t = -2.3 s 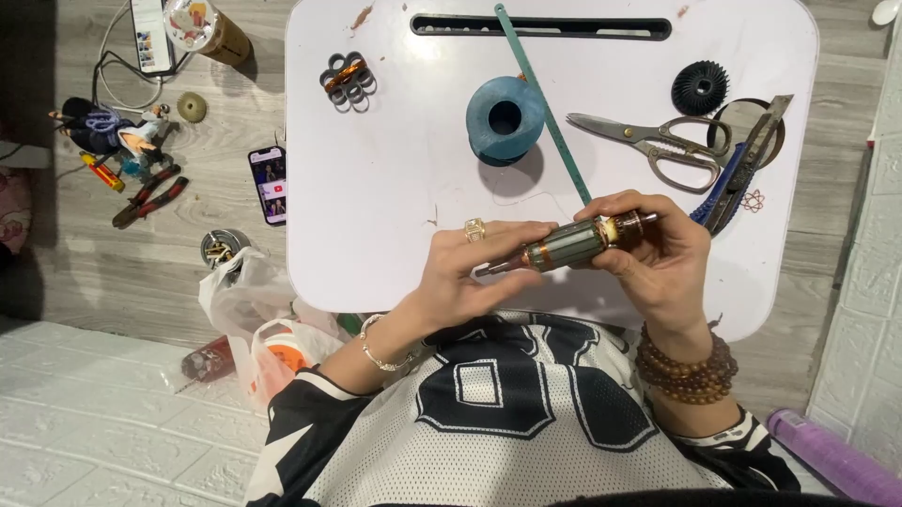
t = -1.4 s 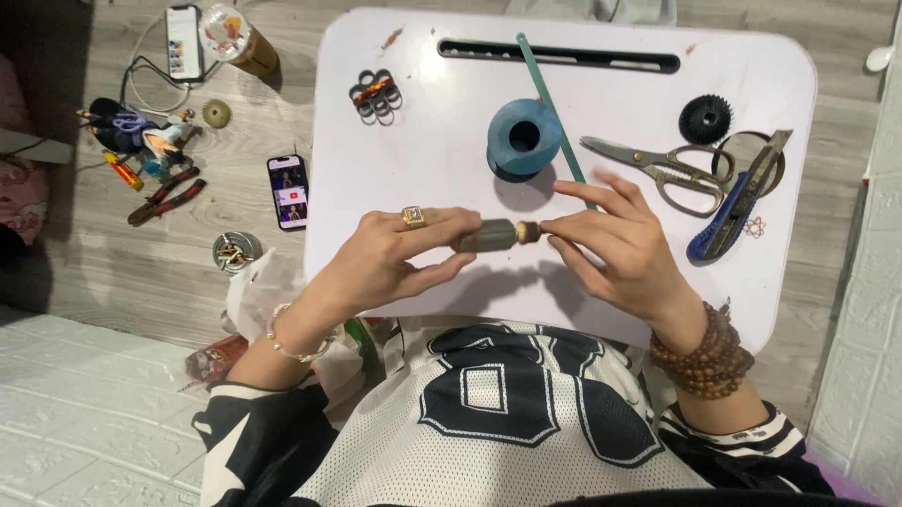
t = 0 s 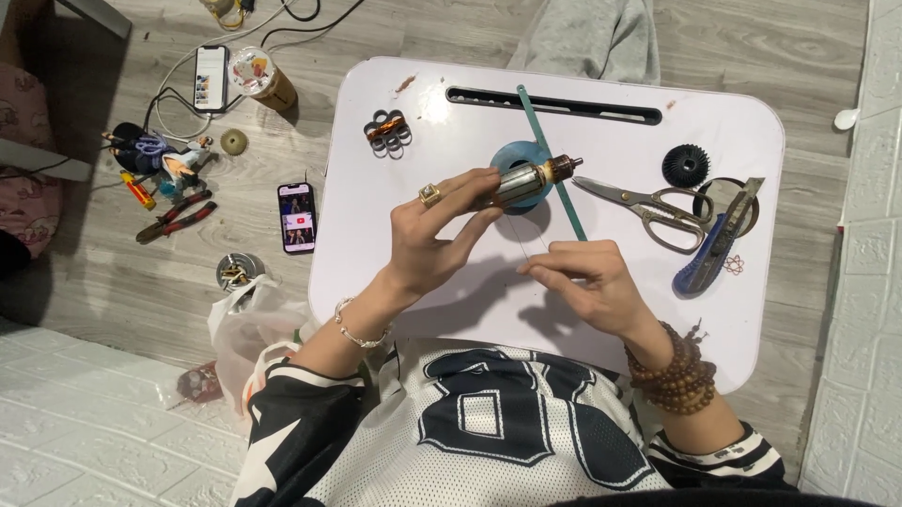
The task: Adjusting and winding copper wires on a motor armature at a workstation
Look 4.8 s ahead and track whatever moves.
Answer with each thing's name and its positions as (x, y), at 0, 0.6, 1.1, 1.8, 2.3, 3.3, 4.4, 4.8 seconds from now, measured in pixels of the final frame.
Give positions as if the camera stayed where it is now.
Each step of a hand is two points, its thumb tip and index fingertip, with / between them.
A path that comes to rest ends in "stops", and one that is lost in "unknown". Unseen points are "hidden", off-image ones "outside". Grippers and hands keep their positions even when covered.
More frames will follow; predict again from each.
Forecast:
copper-wound motor armature: (517, 183) (540, 209) (546, 238) (519, 192) (537, 249) (520, 222) (479, 160) (548, 193)
left hand: (499, 208)/(499, 179) (511, 219)/(524, 191) (516, 223)/(535, 213) (495, 185)/(510, 179) (526, 250)/(534, 226) (514, 236)/(519, 210) (467, 188)/(458, 154) (520, 209)/(533, 160)
right hand: (532, 266)/(516, 270) (526, 249)/(512, 261) (550, 255)/(533, 258) (523, 238)/(512, 244) (536, 234)/(534, 239) (534, 237)/(534, 235) (498, 220)/(481, 224) (629, 157)/(593, 137)

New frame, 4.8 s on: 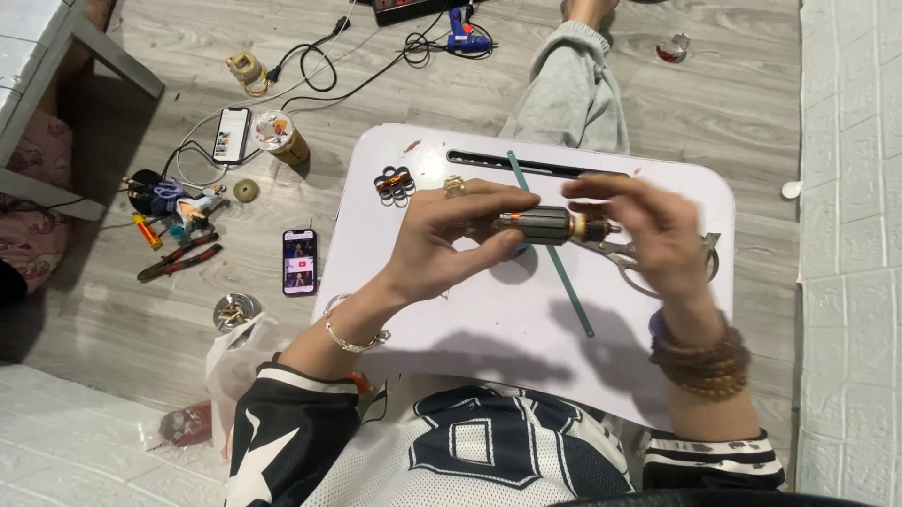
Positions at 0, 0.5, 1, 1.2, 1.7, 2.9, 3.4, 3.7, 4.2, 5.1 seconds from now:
copper-wound motor armature: (543, 225) (623, 206) (675, 230) (660, 214) (651, 242) (680, 222) (712, 200) (708, 190) (697, 188) (722, 191)
left hand: (519, 238)/(530, 199) (600, 216)/(620, 166) (661, 246)/(679, 195) (622, 237)/(632, 180) (638, 255)/(655, 212) (660, 253)/(608, 100) (638, 234)/(624, 223) (642, 258)/(634, 246) (642, 269)/(636, 258) (635, 229)/(648, 232)
right hand: (608, 201)/(578, 185) (610, 228)/(642, 166) (653, 251)/(706, 196) (674, 282)/(707, 117) (624, 255)/(658, 218) (671, 252)/(712, 201) (703, 221)/(747, 174) (697, 209)/(739, 165) (669, 211)/(721, 170) (710, 212)/(742, 158)

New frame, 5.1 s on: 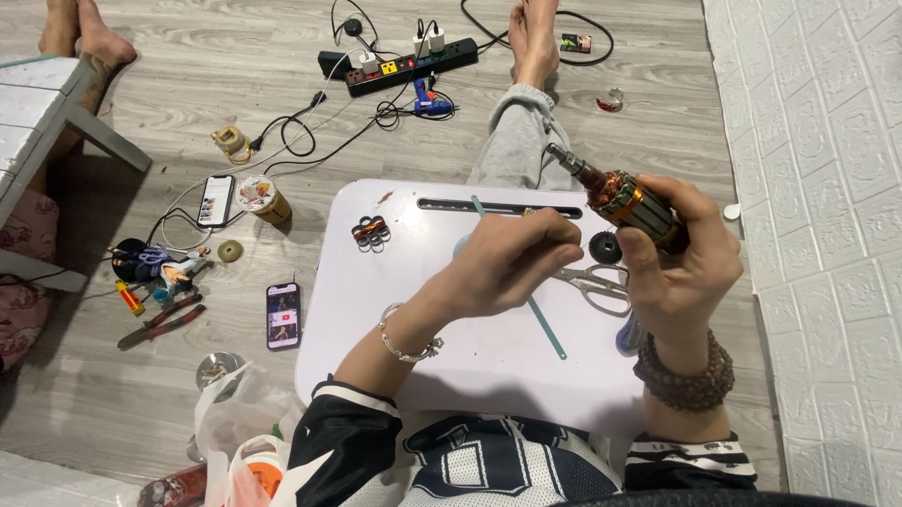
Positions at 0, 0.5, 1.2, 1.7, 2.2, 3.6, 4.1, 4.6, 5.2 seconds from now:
copper-wound motor armature: (637, 210) (617, 243) (586, 258) (606, 201) (616, 208) (657, 202) (644, 201) (632, 205) (623, 218)
left hand: (573, 247)/(584, 249) (565, 240)/(565, 238) (563, 243)/(548, 237) (574, 241)/(562, 233) (580, 274)/(574, 233) (557, 389)/(575, 375) (576, 365)/(601, 383) (520, 372)/(600, 409) (568, 264)/(531, 247)
right hand: (630, 228)/(649, 183) (622, 262)/(633, 218) (582, 286)/(593, 235) (595, 213)/(614, 186) (607, 225)/(622, 195) (664, 231)/(675, 195) (646, 223)/(657, 191) (638, 230)/(655, 197) (628, 240)/(639, 204)

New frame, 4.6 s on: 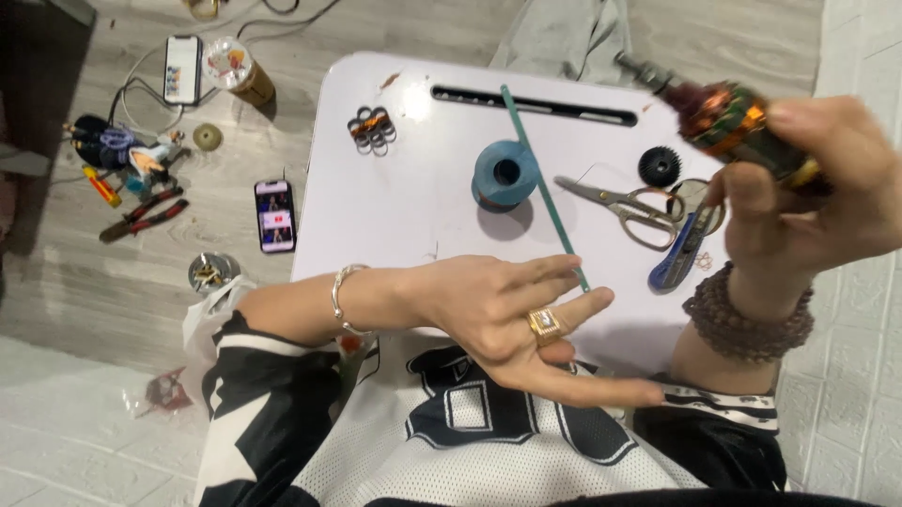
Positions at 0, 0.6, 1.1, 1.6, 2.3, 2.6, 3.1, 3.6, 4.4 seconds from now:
copper-wound motor armature: (744, 132) (731, 153) (748, 149) (752, 157) (706, 218) (657, 229) (653, 196) (715, 149) (661, 210)
left hand: (556, 341)/(648, 393) (645, 218)/(594, 186) (669, 228)/(662, 226) (656, 185)/(655, 197) (639, 180)/(626, 183) (624, 187)/(609, 186) (629, 212)/(607, 201) (649, 199)/(643, 208) (634, 168)/(605, 182)
right hand: (745, 172)/(779, 123) (732, 186)/(760, 133) (754, 188)/(776, 129) (784, 190)/(769, 123) (725, 242)/(721, 173) (645, 264)/(643, 205) (620, 228)/(650, 158) (715, 175)/(742, 120) (665, 215)/(660, 169)

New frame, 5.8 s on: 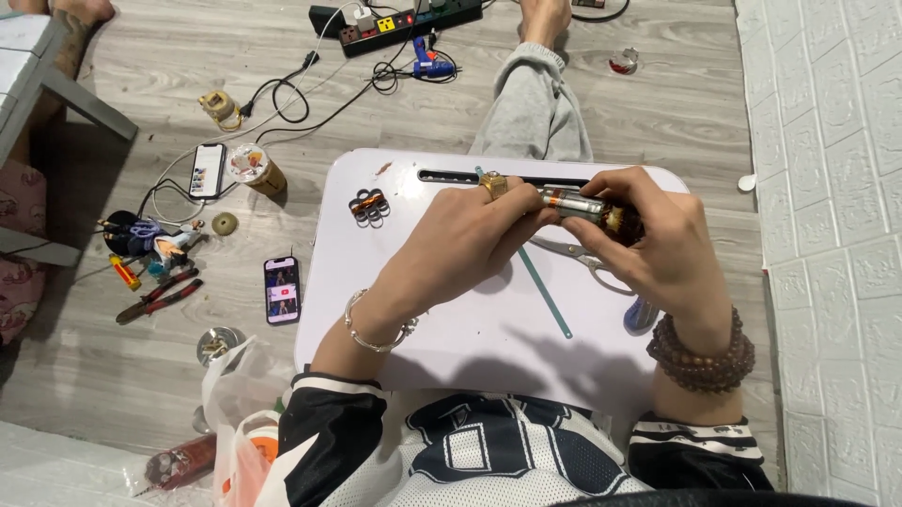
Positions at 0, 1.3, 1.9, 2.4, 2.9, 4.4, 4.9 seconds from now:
copper-wound motor armature: (578, 208) (623, 172) (621, 182) (611, 195) (595, 217) (583, 239) (586, 252)
left hand: (546, 217)/(517, 216) (575, 228)/(560, 228) (582, 208)/(567, 218) (580, 203)/(584, 178) (584, 227)/(601, 157) (573, 237)/(585, 223) (579, 246)/(574, 250)
right hand: (568, 228)/(592, 191) (618, 179)/(632, 150) (640, 176)/(621, 158) (638, 188)/(604, 179) (630, 188)/(574, 228) (611, 242)/(629, 230) (604, 260)/(621, 200)

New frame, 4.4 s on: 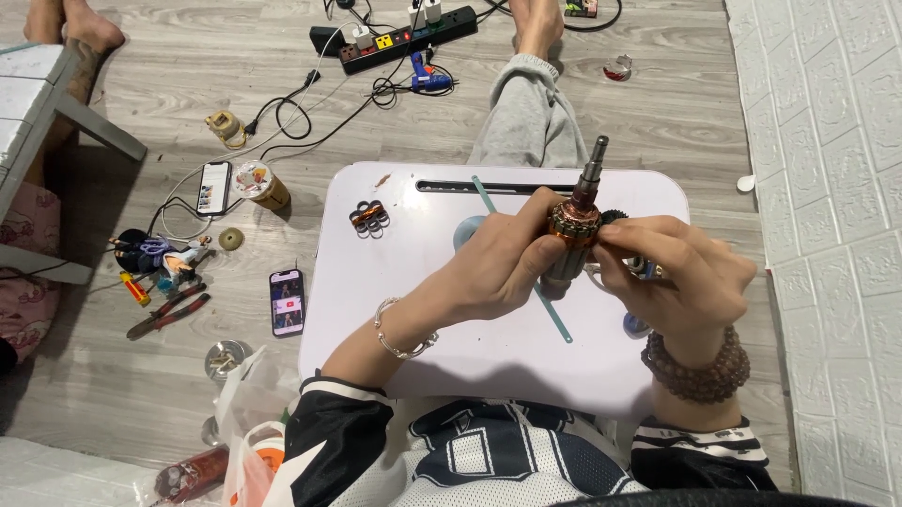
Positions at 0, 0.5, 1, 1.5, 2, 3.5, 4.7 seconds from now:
copper-wound motor armature: (569, 242) (572, 254) (570, 256) (572, 259) (572, 262) (587, 240) (587, 208)
left hand: (557, 240)/(572, 226) (562, 248)/(562, 253) (558, 236)/(576, 247) (562, 234)/(566, 252) (557, 230)/(556, 253) (555, 238)/(566, 229) (562, 215)/(578, 206)
right hand: (598, 244)/(615, 232) (590, 262)/(603, 203) (595, 251)/(592, 222) (596, 255)/(592, 219) (589, 277)/(594, 221) (581, 286)/(604, 177) (552, 231)/(590, 138)

